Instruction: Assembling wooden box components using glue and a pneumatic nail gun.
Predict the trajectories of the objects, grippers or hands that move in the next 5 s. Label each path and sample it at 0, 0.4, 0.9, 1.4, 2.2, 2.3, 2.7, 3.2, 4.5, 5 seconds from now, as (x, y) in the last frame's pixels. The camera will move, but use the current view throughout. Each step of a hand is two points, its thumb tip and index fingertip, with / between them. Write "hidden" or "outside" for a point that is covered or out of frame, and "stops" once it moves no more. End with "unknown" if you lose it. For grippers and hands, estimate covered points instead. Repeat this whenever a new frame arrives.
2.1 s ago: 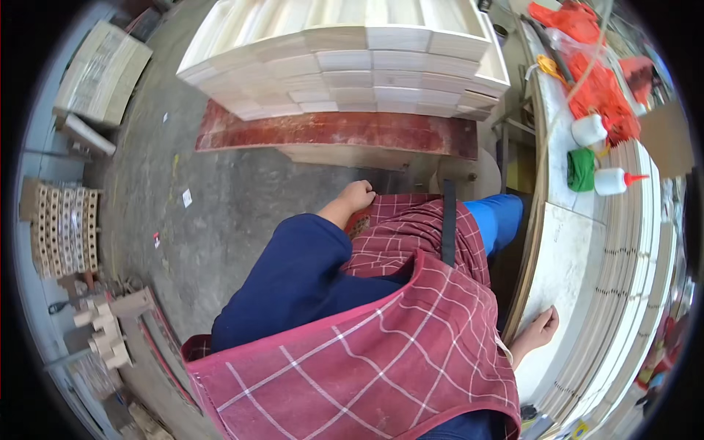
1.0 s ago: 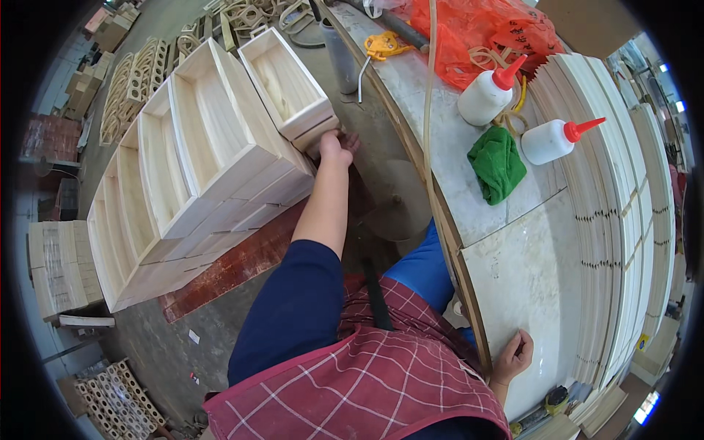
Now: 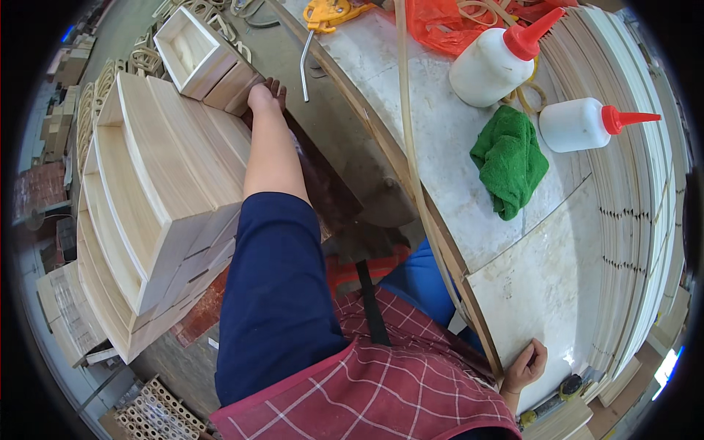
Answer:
narrow stack of wooden boxes: (208, 63) (204, 60) (201, 58) (200, 56) hidden hidden hidden hidden hidden (194, 48)
wide stack of wooden boxes: (160, 203) (160, 203) (160, 203) (160, 203) (170, 237) (176, 237) (169, 253) (152, 258) (143, 304) (134, 264)
left hand: (259, 82)/(266, 79) (253, 76)/(256, 74) (251, 74)/(252, 71) (251, 72)/(253, 69) (259, 119)/(254, 118) (264, 117)/(256, 116) (246, 130)/(244, 128) (227, 150)/(223, 147) (217, 163)/(219, 160) (232, 181)/(219, 175)
right hand: (533, 347)/(533, 342) (531, 349)/(534, 344) (532, 351)/(535, 346) (532, 349)/(535, 344) (539, 337)/(541, 332) (543, 337)/(546, 331) (547, 335)/(549, 329) (548, 332)/(550, 326) (555, 324)/(557, 319) (547, 327)/(549, 322)

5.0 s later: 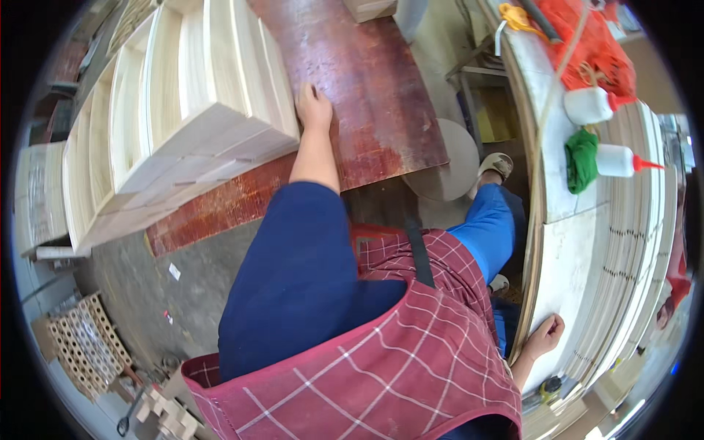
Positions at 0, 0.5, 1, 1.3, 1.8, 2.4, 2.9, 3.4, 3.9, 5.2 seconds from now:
left hand: (320, 89)/(307, 80) (351, 147)/(337, 128) (494, 128)/(491, 118) (648, 223)/(643, 223) (689, 217)/(685, 221) (667, 287)/(658, 293) (642, 328)/(614, 369) (632, 362)/(603, 369) (627, 368)/(601, 372) (654, 344)/(630, 370)
right hand: (553, 318)/(555, 315) (544, 314)/(548, 311) (512, 371)/(508, 370) (520, 413)/(516, 411) (593, 391)/(594, 389) (621, 368)/(624, 364) (625, 353)/(628, 355) (621, 374)/(621, 370) (616, 381)/(615, 381) outside

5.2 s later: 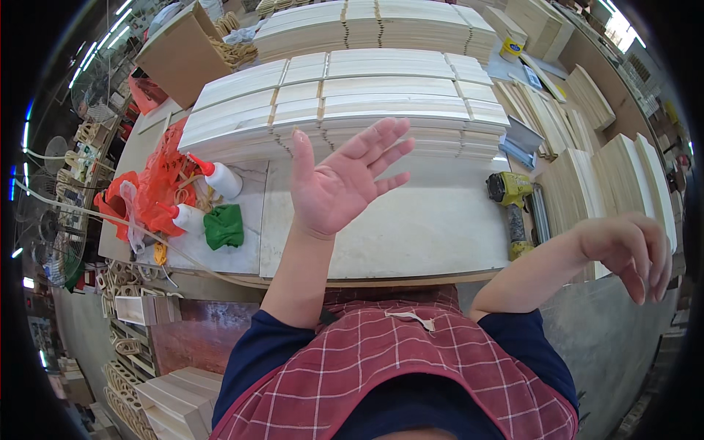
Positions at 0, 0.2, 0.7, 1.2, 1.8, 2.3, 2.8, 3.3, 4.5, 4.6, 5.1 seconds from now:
grooved wooden strip (box frame): hidden hidden hidden hidden hidden (368, 54) (368, 54) (345, 61) (369, 116) (371, 126) (380, 156)
left hand: (295, 130)/(390, 119) (301, 129)/(401, 122) (342, 167)/(395, 120) (408, 219)/(407, 123) (370, 143)/(385, 139) (198, 99)/(203, 99) (204, 99)/(213, 110) (215, 87)/(223, 100) (296, 116)/(288, 92) (305, 123)/(295, 97) (347, 150)/(339, 124)
right hand: (646, 301)/(650, 300) (642, 299)/(644, 293) (416, 155)/(418, 151) (410, 154)/(412, 147) (606, 194)/(600, 211) (645, 343)/(653, 341) (521, 97)/(522, 89) (508, 72)/(510, 70) (457, 112)/(452, 83) (451, 119)/(448, 89) (420, 145)/(423, 112)

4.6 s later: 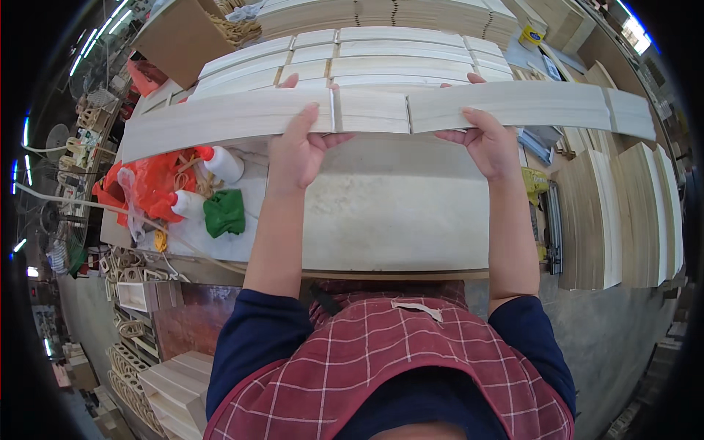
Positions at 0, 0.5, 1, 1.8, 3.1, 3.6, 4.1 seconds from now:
grooved wooden strip (box frame): (383, 111) (391, 144) (375, 157) (377, 157) (362, 199) stops
left hand: (309, 107)/(297, 78) (355, 137)/(347, 108) (310, 146)/(305, 118) (285, 163)/(291, 129) (423, 229)/(432, 186) stops
right hand: (471, 109)/(469, 76) (435, 135)/(440, 99) (570, 128)/(570, 104) (452, 202)/(460, 155) (416, 229)/(426, 187) (416, 229)/(428, 186) (418, 230)/(434, 195)

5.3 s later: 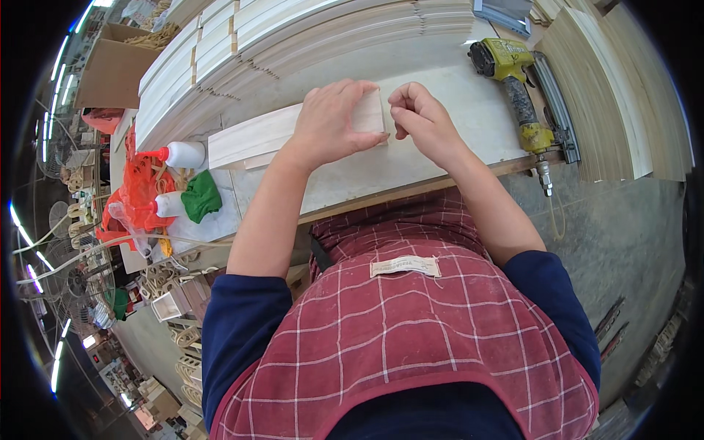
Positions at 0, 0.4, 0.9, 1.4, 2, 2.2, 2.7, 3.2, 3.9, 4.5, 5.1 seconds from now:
yellow-green pneumatic nail gun: (521, 92) (521, 92) (521, 92) (521, 92) (521, 92) (521, 92) (521, 92) (523, 76) (431, 59) (414, 64) (408, 101)
right hand: (391, 107)/(394, 109) (395, 107)/(408, 118) (412, 102)/(418, 110) (387, 105)/(404, 114) (490, 106)/(494, 122) (516, 142)/(519, 151) (530, 132)/(524, 117) (516, 95)/(529, 74) (474, 93)/(472, 77) (464, 95)/(460, 78) (474, 139)/(471, 118)

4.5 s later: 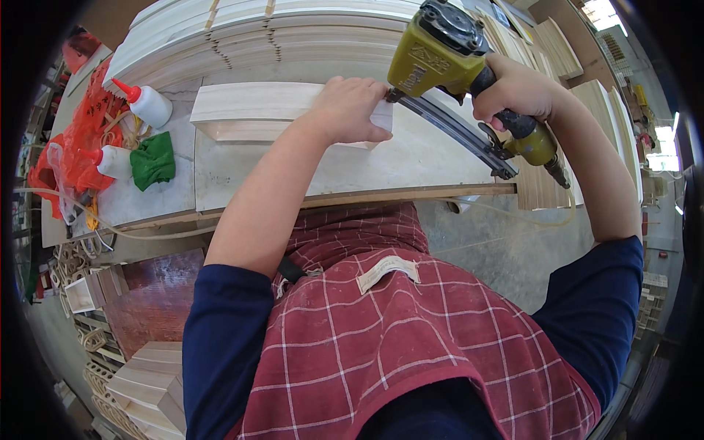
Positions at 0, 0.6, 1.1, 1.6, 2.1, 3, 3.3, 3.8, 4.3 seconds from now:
grooved wooden strip (box frame): (288, 110) (287, 112) (288, 111) (291, 111) (297, 118) (335, 128) stops
yellow-green pneumatic nail gun: (468, 82) (466, 103) (475, 105) (485, 108) (472, 114) (479, 118) stops
left hand: (385, 132)/(382, 95) (383, 135)/(380, 97) (382, 134)/(379, 97) (399, 123)/(386, 93) (226, 56)/(226, 56) (233, 166)/(227, 127) (219, 116)/(224, 116) (243, 110)/(247, 115) (251, 163)/(249, 172)
right hand: (483, 115)/(478, 103) (490, 142)/(482, 131) (494, 151)/(484, 140) (484, 124)/(492, 99) (459, 122)/(485, 103) (427, 146)/(423, 119) (419, 87)/(422, 95) (409, 85)/(414, 91) (431, 126)/(434, 133)

